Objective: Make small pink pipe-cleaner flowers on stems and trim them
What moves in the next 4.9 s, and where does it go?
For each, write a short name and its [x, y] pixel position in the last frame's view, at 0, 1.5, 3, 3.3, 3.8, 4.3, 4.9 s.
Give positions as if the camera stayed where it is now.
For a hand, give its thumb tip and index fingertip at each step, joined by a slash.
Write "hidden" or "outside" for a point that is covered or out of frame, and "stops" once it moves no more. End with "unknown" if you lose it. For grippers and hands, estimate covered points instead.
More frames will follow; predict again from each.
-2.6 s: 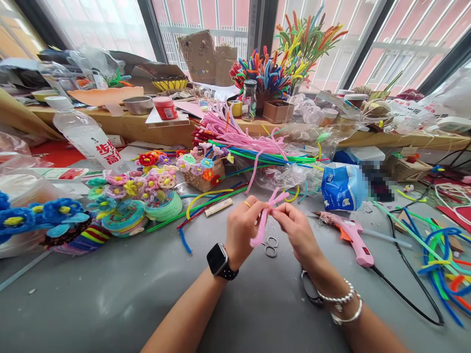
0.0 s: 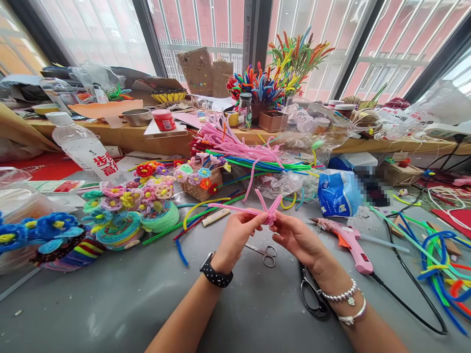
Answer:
pink pipe-cleaner flower: [268, 216] [264, 217] [261, 228] [261, 220] [265, 230] [264, 219] [263, 217]
left hand: [268, 215]/[270, 219] [267, 214]/[269, 218] [270, 240]/[267, 236] [267, 224]/[263, 223] [273, 240]/[267, 242] [267, 219]/[267, 223] [266, 216]/[261, 222]
right hand: [275, 215]/[269, 219] [274, 217]/[271, 216] [267, 226]/[269, 228] [273, 216]/[269, 220] [270, 222]/[272, 227] [277, 214]/[276, 216] [274, 224]/[266, 222]

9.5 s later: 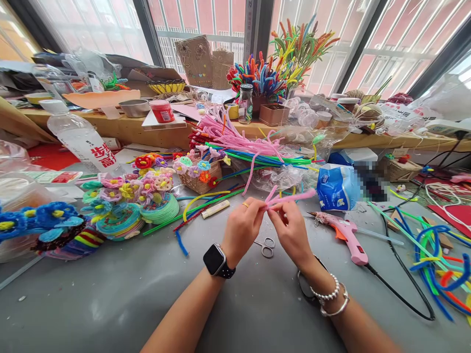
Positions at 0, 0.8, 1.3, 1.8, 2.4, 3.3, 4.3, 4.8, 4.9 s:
pink pipe-cleaner flower: [268, 204] [266, 205] [264, 207] [268, 207] [265, 203] [266, 216] [265, 211] stops
left hand: [264, 211]/[267, 209] [268, 207]/[265, 207] [266, 206]/[262, 207] [267, 207]/[264, 206] [265, 204]/[259, 201] [271, 225]/[267, 217] [265, 210]/[262, 211] [265, 210]/[262, 211] [266, 211]/[265, 209]
right hand: [270, 210]/[269, 213] [272, 208]/[271, 212] [270, 209]/[266, 212] [272, 208]/[267, 210] [279, 201]/[277, 210] [270, 213]/[272, 220] [280, 203]/[277, 203] [276, 205]/[278, 199] [278, 203]/[283, 196]

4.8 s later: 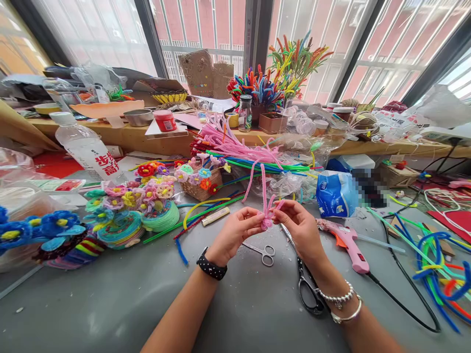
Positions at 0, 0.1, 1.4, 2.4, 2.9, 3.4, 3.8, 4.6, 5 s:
left hand: [265, 217]/[262, 218] [266, 219]/[265, 216] [263, 216]/[260, 211] [265, 217]/[250, 210] [264, 216]/[252, 215] [265, 216]/[253, 212] [267, 214]/[250, 209] [271, 230]/[276, 237] [261, 215]/[252, 215]
right hand: [276, 212]/[278, 207] [278, 211]/[282, 203] [275, 219]/[270, 215] [276, 223]/[266, 221] [270, 218]/[272, 223] [273, 218]/[274, 223] [279, 218]/[274, 213] [275, 220]/[280, 227] [276, 218]/[270, 211]

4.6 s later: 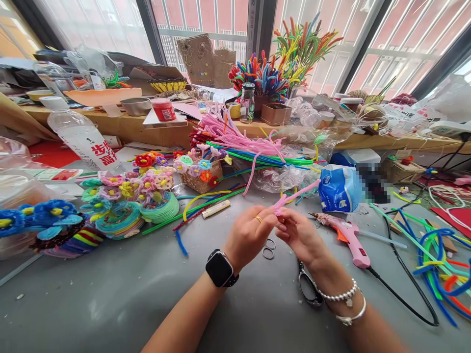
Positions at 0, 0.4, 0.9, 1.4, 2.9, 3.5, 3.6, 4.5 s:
pink pipe-cleaner flower: [277, 208] [268, 205] [267, 205] [273, 208] [267, 210] [272, 209] [275, 210] [268, 211]
left hand: [272, 223]/[277, 230] [261, 208]/[253, 207] [263, 211]/[260, 212] [266, 216]/[257, 222] [269, 209]/[262, 219] [269, 215]/[269, 218] [270, 216]/[271, 218] [274, 212]/[269, 216]
right hand: [276, 213]/[281, 221] [277, 212]/[272, 204] [274, 214]/[268, 212] [275, 213]/[273, 220] [279, 215]/[270, 211] [274, 213]/[278, 220] [276, 213]/[280, 221] [274, 211]/[274, 218]

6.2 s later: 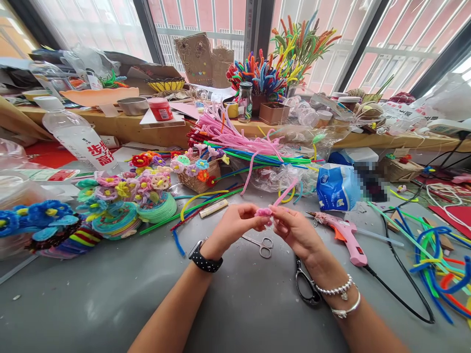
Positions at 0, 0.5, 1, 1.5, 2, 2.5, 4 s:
left hand: [272, 221]/[269, 222] [263, 204]/[265, 210] [265, 207]/[266, 210] [262, 204]/[265, 207] [262, 204]/[264, 206] [265, 207]/[264, 212] [264, 212]/[267, 212]
right hand: [271, 209]/[272, 218] [278, 210]/[277, 210] [277, 204]/[280, 202] [275, 215]/[265, 209] [282, 207]/[273, 202] [276, 215]/[265, 212] [268, 212]/[270, 217]

